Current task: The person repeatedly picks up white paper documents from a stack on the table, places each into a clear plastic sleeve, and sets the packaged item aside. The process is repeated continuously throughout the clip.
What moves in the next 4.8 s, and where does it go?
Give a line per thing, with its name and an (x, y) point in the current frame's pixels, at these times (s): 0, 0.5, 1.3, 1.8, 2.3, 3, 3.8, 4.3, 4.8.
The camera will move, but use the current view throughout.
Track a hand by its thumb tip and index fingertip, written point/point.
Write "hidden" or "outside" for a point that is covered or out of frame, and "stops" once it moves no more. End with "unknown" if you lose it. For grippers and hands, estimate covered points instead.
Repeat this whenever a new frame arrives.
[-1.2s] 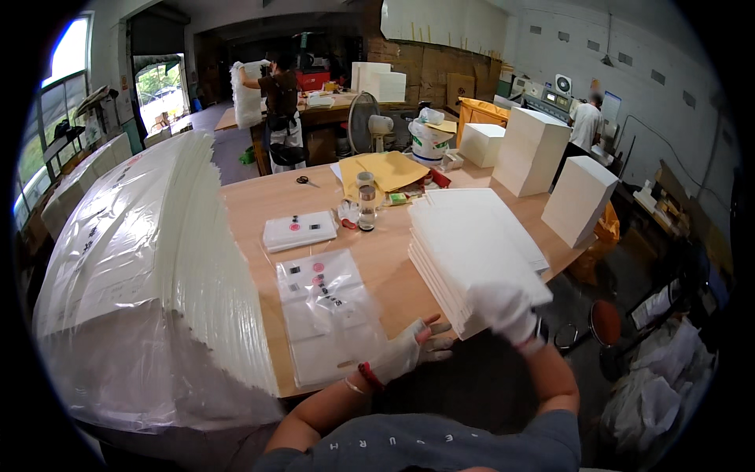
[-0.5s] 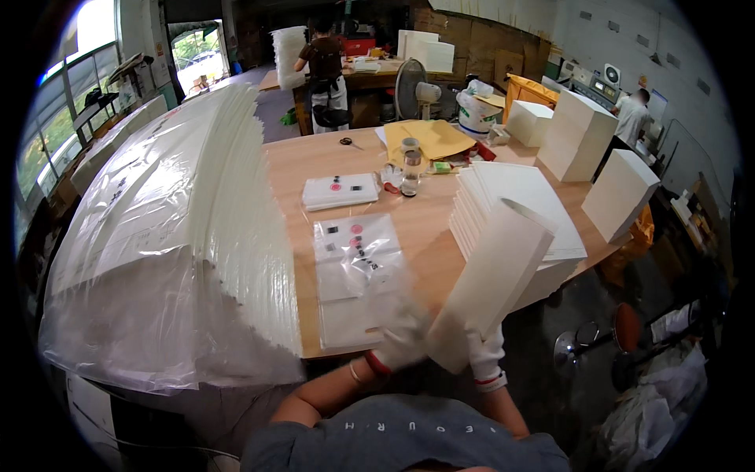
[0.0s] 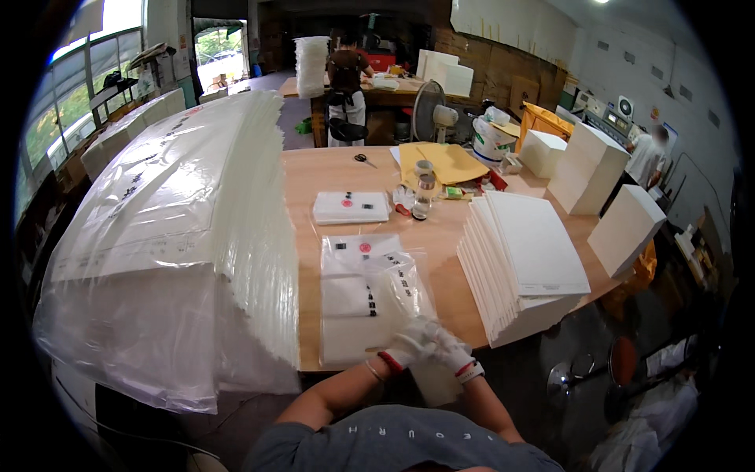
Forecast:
white paper document: (419, 324) (389, 341) (394, 348) (404, 330) (216, 101) (167, 181) stops
clear printed plastic sleeve: (389, 291) (378, 289) (394, 345) (403, 329) (207, 156) (165, 200) stops
clear printed plastic sleeve: (347, 301) (347, 301) (347, 301) (347, 301) (347, 301) (367, 300) (369, 296) (365, 292) (375, 294)
left hand: (435, 343)/(436, 328) (352, 324)/(346, 309) (352, 400)/(350, 398) (404, 374)/(404, 373) unknown
right hand: (428, 348)/(436, 333) (423, 313)/(433, 301) (436, 408)/(438, 390) (431, 373)/(422, 367) (395, 171)/(366, 142) (419, 325)/(405, 327) (405, 335)/(415, 329) (413, 327)/(409, 318) (529, 286)/(535, 271)

